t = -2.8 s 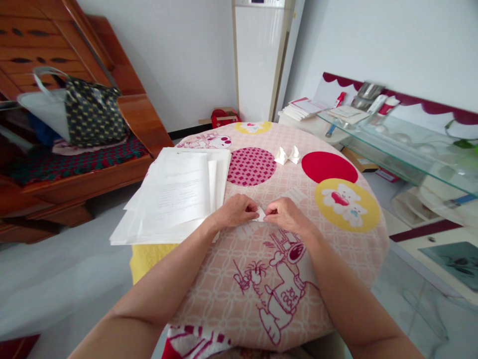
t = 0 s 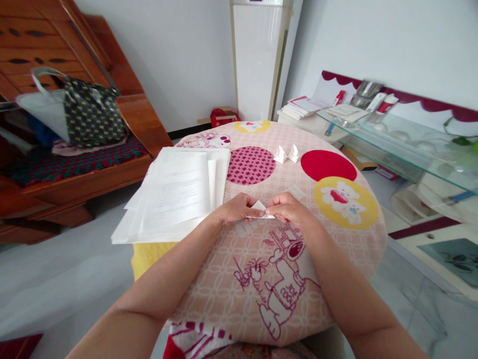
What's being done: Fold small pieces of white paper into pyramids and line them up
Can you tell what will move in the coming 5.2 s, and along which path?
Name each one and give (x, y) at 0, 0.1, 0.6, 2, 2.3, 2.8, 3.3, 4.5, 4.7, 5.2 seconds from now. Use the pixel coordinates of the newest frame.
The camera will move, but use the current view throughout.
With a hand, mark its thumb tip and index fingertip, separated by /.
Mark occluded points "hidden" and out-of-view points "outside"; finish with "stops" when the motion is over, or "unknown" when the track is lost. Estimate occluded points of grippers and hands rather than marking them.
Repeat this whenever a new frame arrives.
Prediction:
small folded white paper: (259, 208) (258, 205) (256, 199) (257, 202) (266, 196) (265, 195) (264, 195) (261, 196) stops
left hand: (265, 215)/(260, 217) (265, 212)/(259, 214) (263, 203)/(257, 207) (265, 204)/(262, 209) (263, 202)/(258, 209) (264, 202)/(261, 206) (264, 201)/(258, 206) (268, 204)/(260, 208) (267, 197)/(260, 207) (262, 189)/(265, 201)
right hand: (266, 212)/(271, 215) (266, 208)/(271, 213) (266, 201)/(270, 208) (261, 203)/(265, 211) (270, 198)/(276, 205) (270, 197)/(276, 205) stops

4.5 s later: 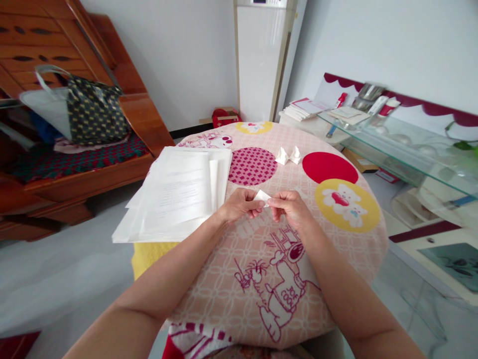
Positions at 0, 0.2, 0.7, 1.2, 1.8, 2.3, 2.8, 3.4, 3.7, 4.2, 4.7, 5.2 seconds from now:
left hand: (269, 205)/(261, 209) (268, 198)/(261, 208) (264, 190)/(266, 202) (263, 192)/(265, 203) (267, 203)/(271, 199) (257, 196)/(263, 191) (264, 199)/(266, 197) (269, 203)/(268, 197) (264, 193)/(259, 199) stops
right hand: (267, 201)/(274, 210) (267, 202)/(274, 211) (269, 200)/(275, 210) (269, 202)/(274, 209) (268, 200)/(270, 205) (268, 202)/(261, 194) (268, 200)/(263, 198) (268, 200)/(264, 202) (269, 197)/(268, 193) (270, 193)/(268, 198) (267, 195)/(264, 200) (267, 194)/(263, 198)

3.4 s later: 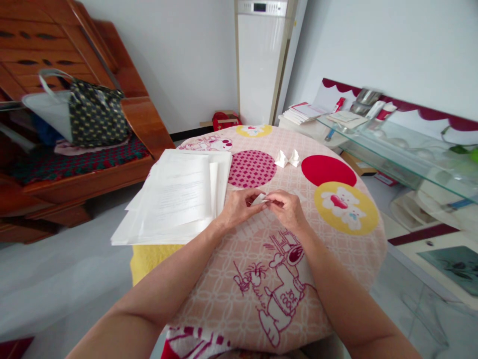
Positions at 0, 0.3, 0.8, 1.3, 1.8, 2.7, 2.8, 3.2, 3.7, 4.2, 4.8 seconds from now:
left hand: (269, 205)/(267, 199) (264, 196)/(259, 202) (261, 196)/(260, 198) (263, 197)/(259, 200) (263, 197)/(259, 200) (263, 193)/(261, 199) (263, 193)/(261, 199) (262, 196)/(263, 197) (263, 200)/(262, 198) (261, 200)/(261, 197) (263, 192)/(262, 200)
right hand: (267, 203)/(263, 205) (268, 200)/(267, 195) (270, 195)/(267, 201) (267, 197)/(264, 202) (266, 197)/(263, 201) (263, 200)/(263, 204) (261, 202)/(261, 206) (269, 202)/(263, 206) (268, 203)/(264, 208) (265, 203)/(264, 210) (267, 198)/(268, 207)

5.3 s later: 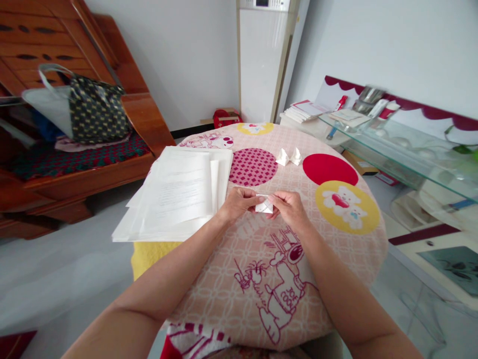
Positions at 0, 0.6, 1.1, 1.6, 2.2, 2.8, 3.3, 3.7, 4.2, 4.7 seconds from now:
small folded white paper: (264, 204) (261, 201) (260, 198) (258, 201) (254, 206) (264, 192) (261, 194) (263, 203) (263, 213) (264, 216)
left hand: (267, 199)/(261, 205) (263, 195)/(253, 204) (267, 200)/(263, 203) (269, 198)/(263, 203) (265, 192)/(259, 203) (268, 193)/(260, 203) (270, 203)/(263, 208) (263, 201)/(260, 201) (258, 210)/(261, 205) (260, 218)/(261, 214)
right hand: (266, 197)/(269, 207) (262, 205)/(265, 214) (263, 203)/(267, 213) (261, 205)/(268, 214) (257, 209)/(263, 218) (265, 200)/(269, 209) (266, 202)/(267, 210) (264, 209)/(267, 215) (274, 212)/(269, 215) (270, 220)/(267, 218)

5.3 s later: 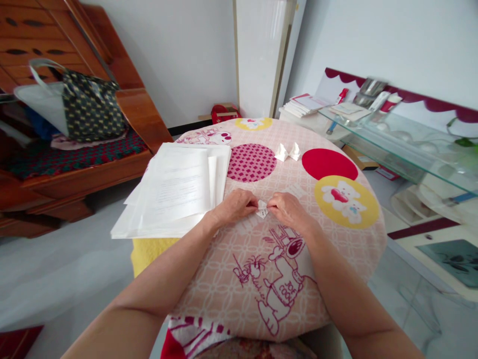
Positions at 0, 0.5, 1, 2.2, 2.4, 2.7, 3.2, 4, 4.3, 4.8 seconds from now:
small folded white paper: (262, 209) (262, 208) (262, 208) (264, 207) (264, 203) (264, 199) (262, 198) (265, 203) (272, 196) (270, 200)
left hand: (255, 208)/(256, 211) (252, 210)/(252, 212) (255, 206)/(252, 211) (265, 201)/(258, 200) (266, 199)/(263, 196) (265, 194)/(261, 196) (263, 192)/(259, 195) (267, 196)/(262, 200) (266, 195)/(261, 203) (266, 202)/(259, 207)
right hand: (270, 207)/(272, 216) (270, 209)/(269, 214) (268, 206)/(270, 212) (267, 204)/(268, 207) (266, 201)/(268, 204) (267, 199)/(268, 201) (268, 196)/(268, 199) (265, 199)/(269, 205) (273, 192)/(275, 199) (270, 196)/(273, 202)

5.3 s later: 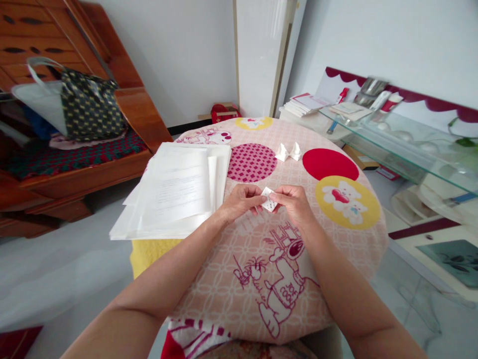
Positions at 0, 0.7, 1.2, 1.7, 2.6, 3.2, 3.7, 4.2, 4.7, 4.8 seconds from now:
small folded white paper: (269, 199) (268, 198) (266, 202) (267, 201) (264, 195) (259, 194) (257, 197) (257, 200) stops
left hand: (270, 200)/(265, 203) (271, 196)/(258, 203) (272, 203)/(265, 207) (271, 197)/(263, 206) (266, 187)/(262, 198) (259, 191)/(256, 197) (260, 194)/(252, 201) (261, 199)/(257, 202) (262, 198)/(260, 205) (262, 198)/(261, 205)
right hand: (268, 195)/(270, 201) (269, 194)/(271, 201) (267, 197)/(271, 205) (270, 194)/(273, 205) (268, 196)/(267, 205) (268, 198)/(257, 195) (263, 199)/(256, 200) (260, 201)/(263, 203) stops

